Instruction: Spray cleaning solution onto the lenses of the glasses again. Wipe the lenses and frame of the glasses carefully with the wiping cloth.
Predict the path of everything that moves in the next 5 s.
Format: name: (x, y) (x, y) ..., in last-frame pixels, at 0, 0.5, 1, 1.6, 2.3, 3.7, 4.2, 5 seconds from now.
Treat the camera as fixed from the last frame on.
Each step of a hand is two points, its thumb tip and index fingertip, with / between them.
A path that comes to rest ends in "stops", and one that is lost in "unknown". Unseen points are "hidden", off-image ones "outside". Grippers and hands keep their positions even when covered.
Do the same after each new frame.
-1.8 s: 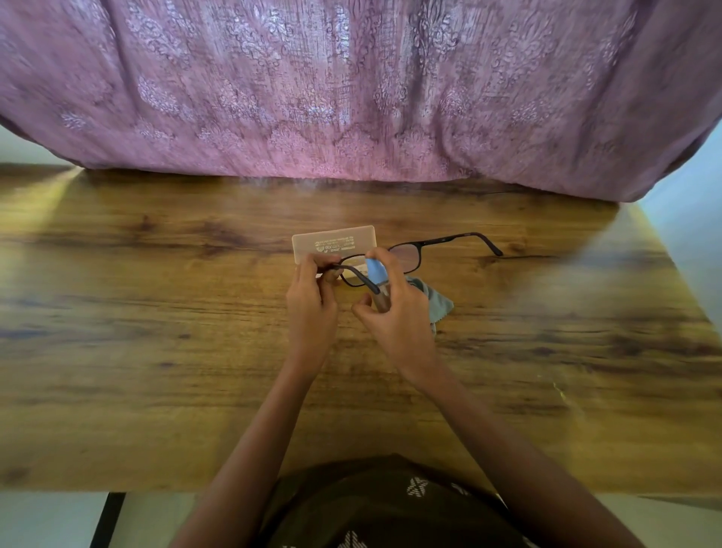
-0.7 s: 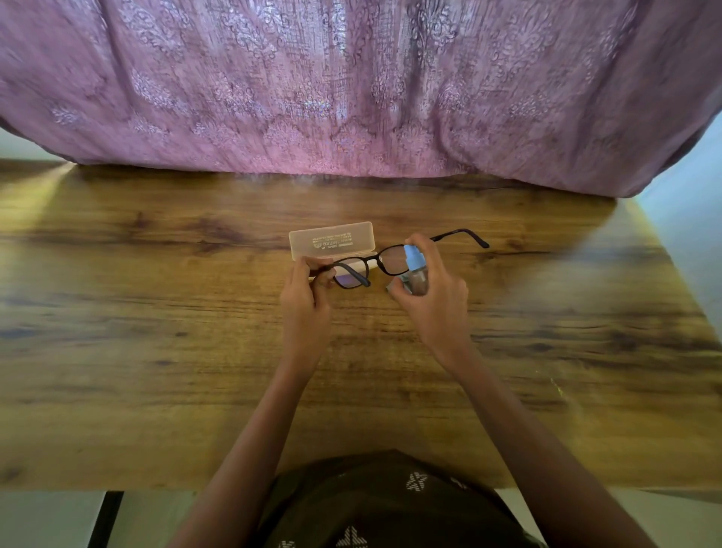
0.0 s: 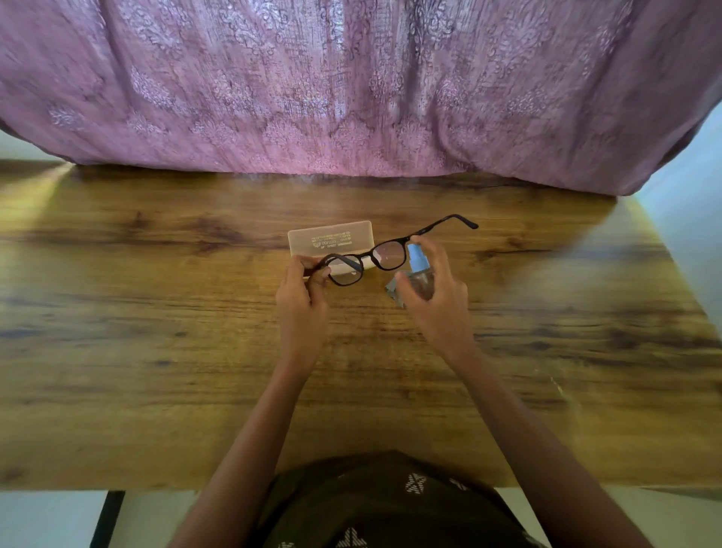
black-framed glasses: (367, 258) (365, 259) (365, 261) (366, 261) (380, 267) (378, 268) (382, 268) (376, 265)
small clear spray bottle with blue top: (421, 272) (456, 257) (459, 262) stops
grey-green wiping cloth: (395, 290) (395, 290) (395, 290) (400, 294) (377, 305) (359, 314) (371, 303) (364, 315)
left hand: (318, 271)/(321, 263) (314, 273)/(318, 268) (317, 275)/(319, 271) (311, 283)/(320, 269) (330, 284)/(342, 271) (326, 283)/(339, 273) (331, 283)/(344, 276) (326, 282)/(337, 272)
right hand: (403, 272)/(411, 241) (442, 258)/(452, 251) (436, 274)/(461, 256) (399, 308)/(414, 307) (371, 285)/(381, 267) (360, 298)/(359, 285) (359, 284)/(365, 274) (361, 284)/(357, 267)

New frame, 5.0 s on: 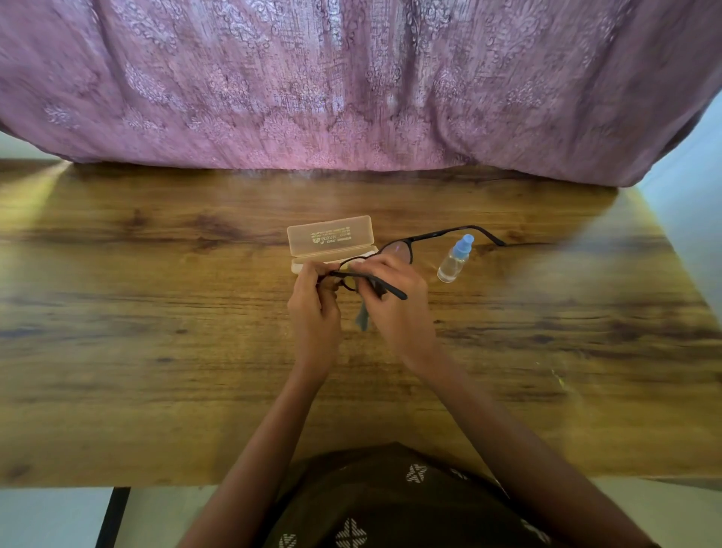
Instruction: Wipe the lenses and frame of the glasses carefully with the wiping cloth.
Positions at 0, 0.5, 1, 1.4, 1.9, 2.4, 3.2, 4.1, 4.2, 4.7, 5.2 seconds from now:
black-framed glasses: (376, 260) (373, 260) (373, 260) (378, 265) (376, 265) (359, 262) (349, 281) (359, 282) stops
grey-green wiping cloth: (363, 310) (366, 314) (366, 311) (365, 313) (361, 314) (402, 278) (389, 282) (386, 300) (394, 274) (391, 282) (382, 296)
left hand: (325, 278)/(337, 268) (321, 278)/(334, 267) (322, 279)/(333, 267) (328, 281)/(339, 274) (325, 279)/(337, 270) (311, 279)/(321, 270) (326, 255)/(349, 274) (355, 274)/(365, 288) stops
right hand: (361, 279)/(356, 262) (364, 284)/(357, 268) (364, 278)/(358, 263) (361, 276)/(356, 261) (360, 279)/(354, 264) (405, 257)/(406, 244) (386, 261)/(384, 252) (383, 274)/(375, 263) (387, 267)/(385, 252) (389, 260)/(386, 247) (384, 265)/(377, 254)

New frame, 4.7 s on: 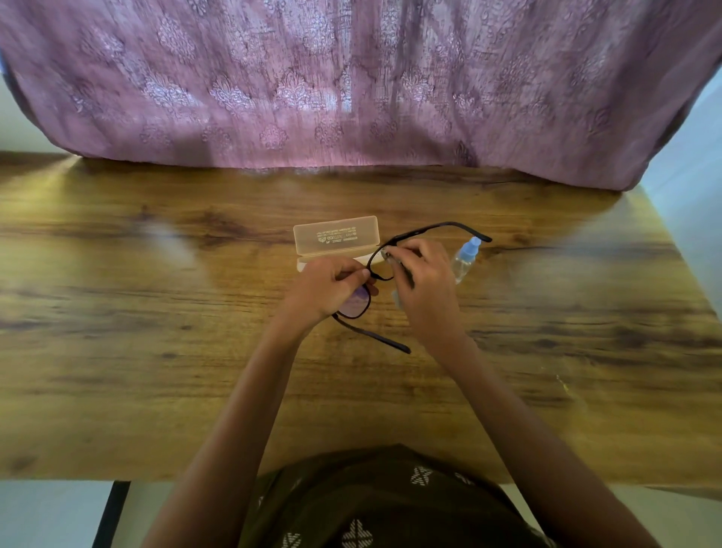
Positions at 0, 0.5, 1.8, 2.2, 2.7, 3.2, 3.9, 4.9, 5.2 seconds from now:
black-framed glasses: (370, 279) (365, 280) (361, 280) (356, 278) (355, 278) (352, 277) (361, 276) (347, 261) (341, 259)
grey-green wiping cloth: (397, 282) (387, 297) (387, 300) (389, 302) (385, 304) (388, 306) (379, 304) (367, 322) (361, 318)
left hand: (367, 270)/(375, 286) (362, 272)/(370, 287) (357, 275)/(367, 287) (351, 271)/(362, 284) (351, 270)/(361, 285) (349, 269)/(360, 283) (357, 266)/(365, 276) (339, 256)/(351, 266) (336, 252)/(350, 263)
right hand: (396, 260)/(393, 247) (391, 266)/(384, 254) (389, 268)/(378, 256) (390, 276)/(374, 265) (380, 274)/(368, 268) (381, 275)/(369, 268) (381, 269)/(371, 258) (352, 298)/(343, 272) (346, 294)/(338, 281)

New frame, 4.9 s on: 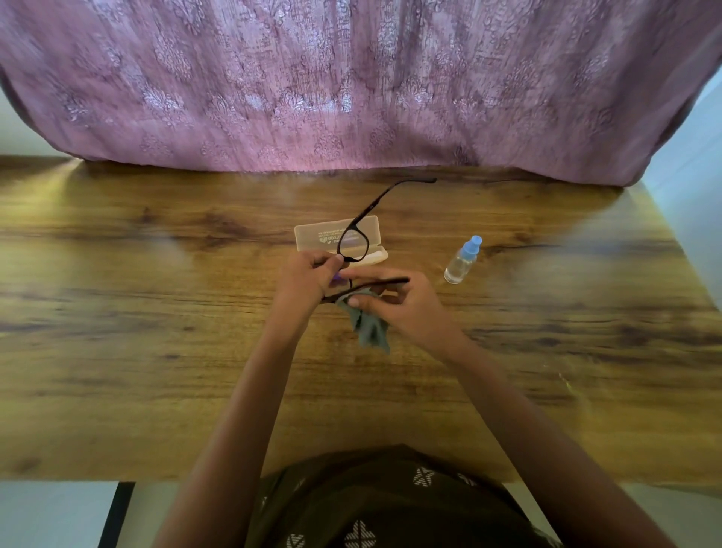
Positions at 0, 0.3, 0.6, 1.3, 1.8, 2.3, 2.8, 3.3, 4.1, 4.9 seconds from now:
black-framed glasses: (347, 261) (342, 259) (343, 253) (340, 252) (342, 259) (347, 271) (340, 253) (341, 250) (317, 240) (336, 249)
grey-green wiping cloth: (368, 322) (362, 318) (389, 290) (388, 265) (368, 262) (369, 265) (395, 254) (407, 249) (432, 229) (382, 253)
left hand: (340, 256)/(352, 266) (336, 252)/(350, 263) (326, 231)/(317, 263) (342, 241)/(345, 234) (349, 246)/(348, 242) (354, 253)/(358, 245) (336, 245)/(337, 238) (334, 243)/(335, 235) (307, 226)/(310, 225) (326, 237)/(327, 235)
right hand: (353, 298)/(344, 272) (347, 294)/(338, 281) (377, 256)/(368, 247) (390, 257)/(389, 246) (392, 231)/(389, 221) (375, 246)/(366, 231) (412, 225)/(404, 216) (419, 230)/(422, 213) (438, 215)/(443, 203) (397, 219)/(394, 209)

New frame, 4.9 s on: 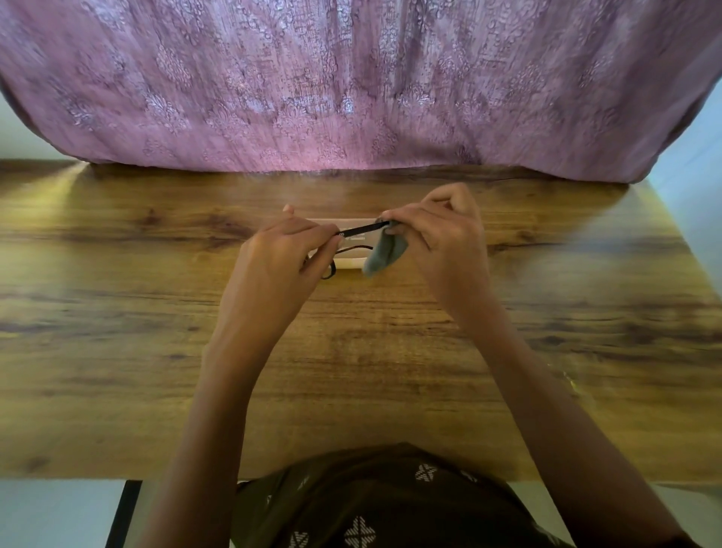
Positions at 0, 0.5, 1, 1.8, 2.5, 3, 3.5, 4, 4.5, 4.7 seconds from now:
black-framed glasses: (338, 249) (325, 237) (352, 230) (406, 223) (353, 218) (366, 210) (363, 209) (339, 201) (353, 205) (356, 203)
grey-green wiping cloth: (385, 252) (413, 249) (348, 280) (416, 223) (394, 263) (377, 260) (365, 270) (379, 318) (386, 248) (368, 256)
left hand: (329, 237)/(330, 235) (317, 228)/(319, 222) (350, 208)/(355, 208) (376, 268)/(384, 257) (352, 214)/(357, 214) (368, 219)/(369, 217) (363, 214)/(365, 219) (334, 194)/(341, 201) (357, 206)/(357, 209) (359, 209)/(363, 215)
right hand: (400, 218)/(396, 208) (422, 232)/(425, 220) (355, 263)/(354, 240) (437, 204)/(432, 206) (410, 260)/(400, 249) (385, 227)/(375, 232) (362, 253)/(367, 243) (372, 308)/(381, 294) (385, 241)/(391, 229) (362, 245)/(370, 234)

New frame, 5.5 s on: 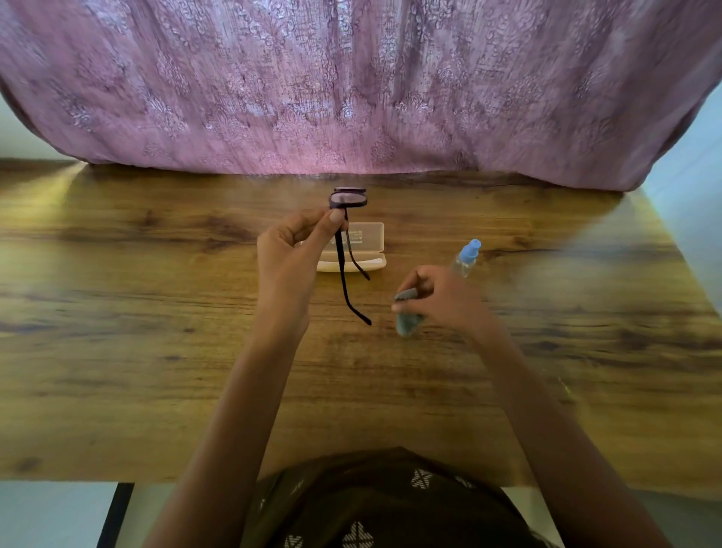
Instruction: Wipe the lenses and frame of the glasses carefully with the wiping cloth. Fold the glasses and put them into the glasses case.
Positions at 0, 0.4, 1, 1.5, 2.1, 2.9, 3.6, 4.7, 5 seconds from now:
black-framed glasses: (347, 207) (376, 221) (381, 273) (368, 280) (355, 296) (348, 299) (362, 288) (352, 267) (352, 272)
left hand: (339, 214)/(342, 213) (351, 247)/(357, 245) (321, 282)/(339, 274) (328, 271)/(305, 243) (313, 273)/(305, 258) (308, 278)/(321, 271) (316, 261)/(308, 245) (335, 291)/(307, 251) (335, 291)/(306, 250)
right hand: (392, 308)/(400, 294) (403, 268)/(404, 263) (426, 231)/(406, 250) (416, 257)/(419, 244) (398, 275)/(397, 269) (390, 301)/(385, 277) (401, 276)/(396, 265) (387, 251)/(385, 247) (382, 263)/(386, 258)

